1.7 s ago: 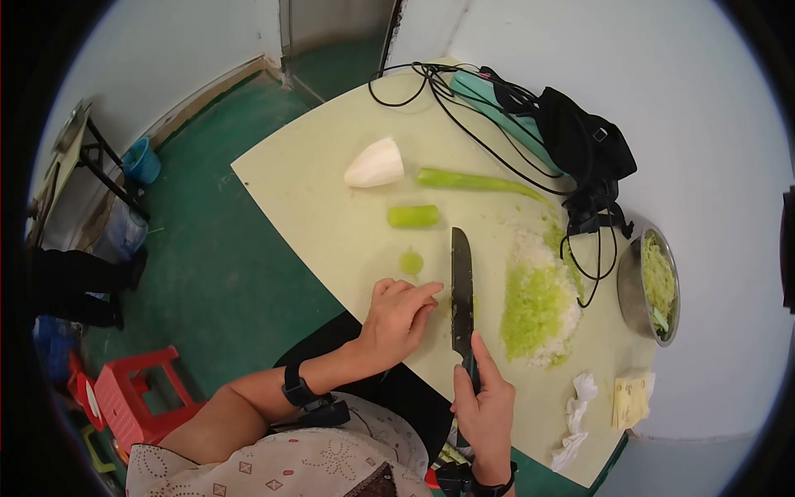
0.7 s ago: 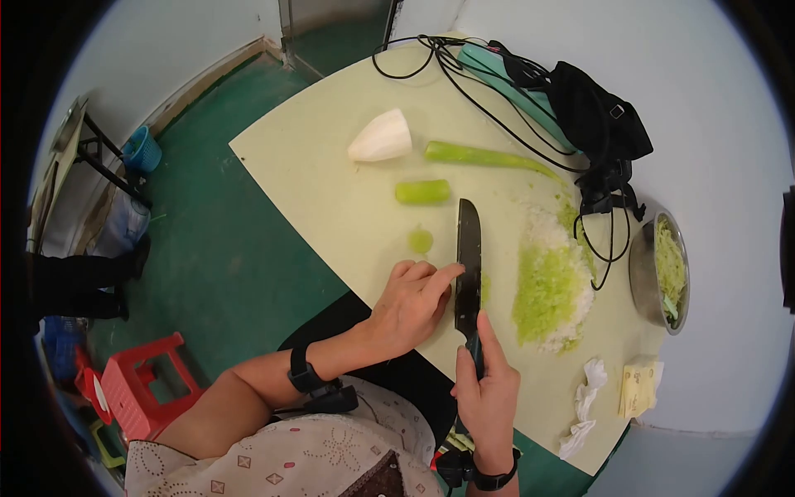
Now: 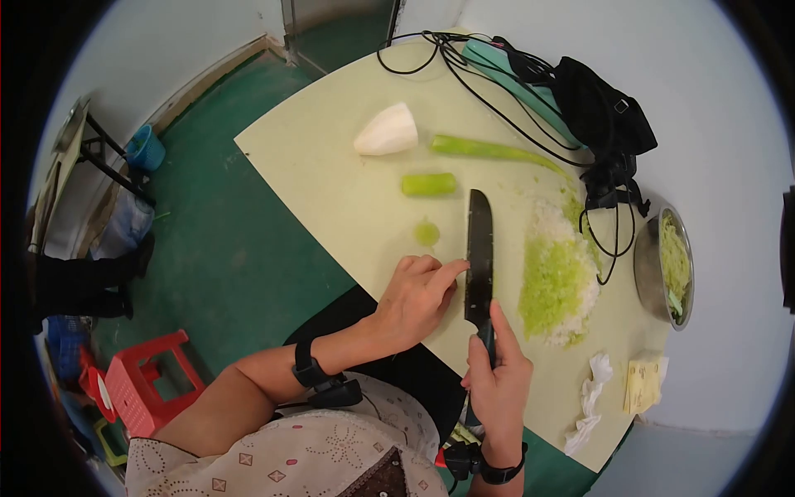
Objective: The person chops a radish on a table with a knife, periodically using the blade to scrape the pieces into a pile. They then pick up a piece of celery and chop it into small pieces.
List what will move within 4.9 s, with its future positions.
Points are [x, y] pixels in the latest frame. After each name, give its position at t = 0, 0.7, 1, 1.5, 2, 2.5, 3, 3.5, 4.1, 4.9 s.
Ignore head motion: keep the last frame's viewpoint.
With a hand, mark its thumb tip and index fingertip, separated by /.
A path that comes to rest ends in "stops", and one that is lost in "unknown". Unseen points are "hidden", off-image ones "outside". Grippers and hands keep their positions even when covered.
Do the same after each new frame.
black kitchen knife: [479, 287] [470, 293] [513, 292] [531, 297] [519, 291] [521, 290] [510, 294] [518, 294] [532, 296] [531, 295]
left hand: [447, 287]/[465, 264] [438, 280]/[458, 253] [442, 285]/[457, 262] [449, 291]/[455, 280] stops
right hand: [476, 344]/[493, 303] [468, 352]/[486, 311] [508, 339]/[525, 305] [523, 341]/[542, 308] [510, 340]/[529, 304] [511, 340]/[530, 303] [501, 345]/[517, 311] [506, 344]/[526, 308] [521, 343]/[541, 309] [519, 341]/[540, 307]

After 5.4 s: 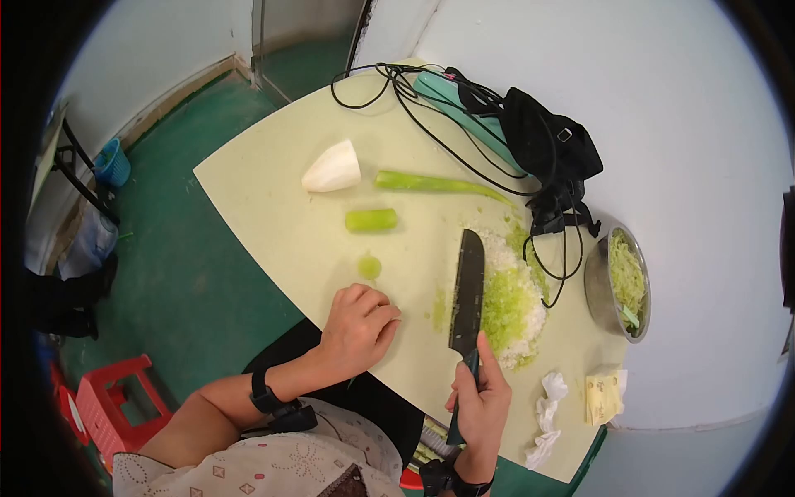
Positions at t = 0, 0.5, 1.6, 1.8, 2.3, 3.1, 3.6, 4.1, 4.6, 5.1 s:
black kitchen knife: [466, 322] [455, 323] [523, 321] [528, 314] [557, 331] [540, 315] [558, 318] [489, 325] [485, 324] [452, 330]
round green vegetable slice: [369, 267] [369, 267] [369, 267] [369, 267] [369, 267] [369, 267] [369, 267] [370, 269] [429, 321] [430, 324]
left hand: [390, 324]/[395, 316] [391, 324]/[396, 315] [392, 324]/[397, 317] [395, 324]/[398, 319] [393, 324]/[398, 316] [395, 327]/[399, 323] [394, 328]/[399, 324] [364, 288]/[372, 264] [428, 335]/[439, 313] [423, 336]/[435, 329]
right hand: [459, 369]/[478, 334] [446, 369]/[466, 334] [525, 361]/[540, 333] [534, 353]/[542, 327] [544, 371]/[563, 341] [517, 370]/[538, 337] [557, 352]/[560, 334] [488, 375]/[496, 347] [476, 377]/[492, 349] [440, 402]/[462, 364]

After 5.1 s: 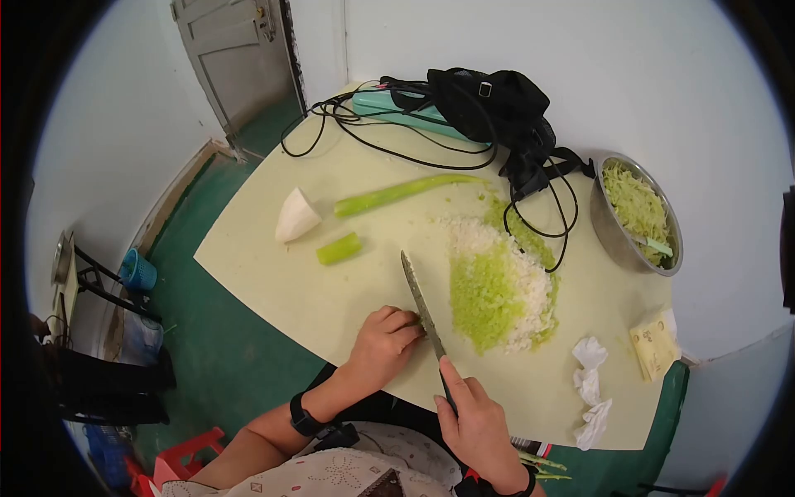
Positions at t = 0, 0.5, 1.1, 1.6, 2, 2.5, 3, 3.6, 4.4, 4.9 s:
right hand: [438, 401]/[448, 359] [445, 409]/[451, 368] [443, 407]/[448, 365] [443, 405]/[446, 362] [446, 406]/[447, 364] [447, 409]/[448, 368] [445, 417]/[447, 373] [441, 406]/[442, 366] [434, 402]/[432, 358] [445, 407]/[445, 365]

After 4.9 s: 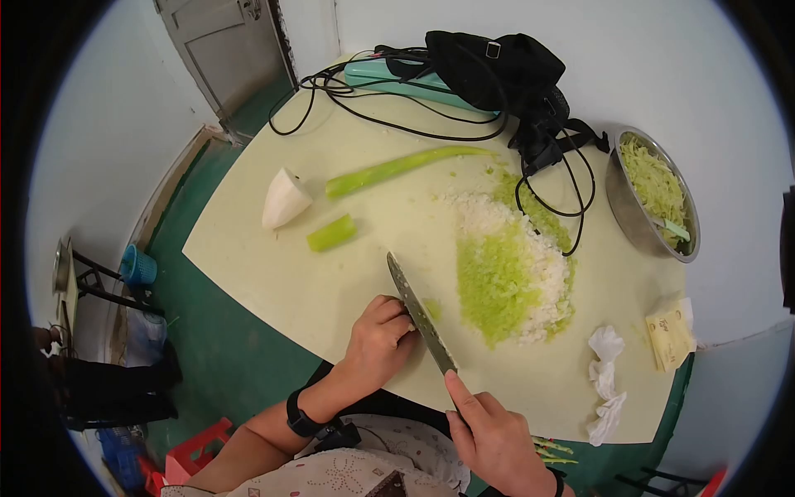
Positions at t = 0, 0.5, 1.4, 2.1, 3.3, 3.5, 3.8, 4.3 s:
black kitchen knife: [434, 339] [430, 342] [429, 325] [420, 327] [424, 335] [424, 335] [425, 325] [480, 324]
left hand: [409, 332]/[417, 321] [410, 333]/[427, 316] [410, 332]/[416, 326] [406, 334]/[417, 322] [409, 330]/[412, 326] [409, 329]/[413, 325] [410, 330]/[414, 327] [409, 274]/[415, 272]
right hand: [454, 413]/[453, 369] [454, 417]/[453, 373] [446, 402]/[451, 354] [438, 402]/[438, 354] [449, 410]/[451, 364] [450, 410]/[450, 362] [453, 390]/[456, 341] [501, 388]/[507, 341]

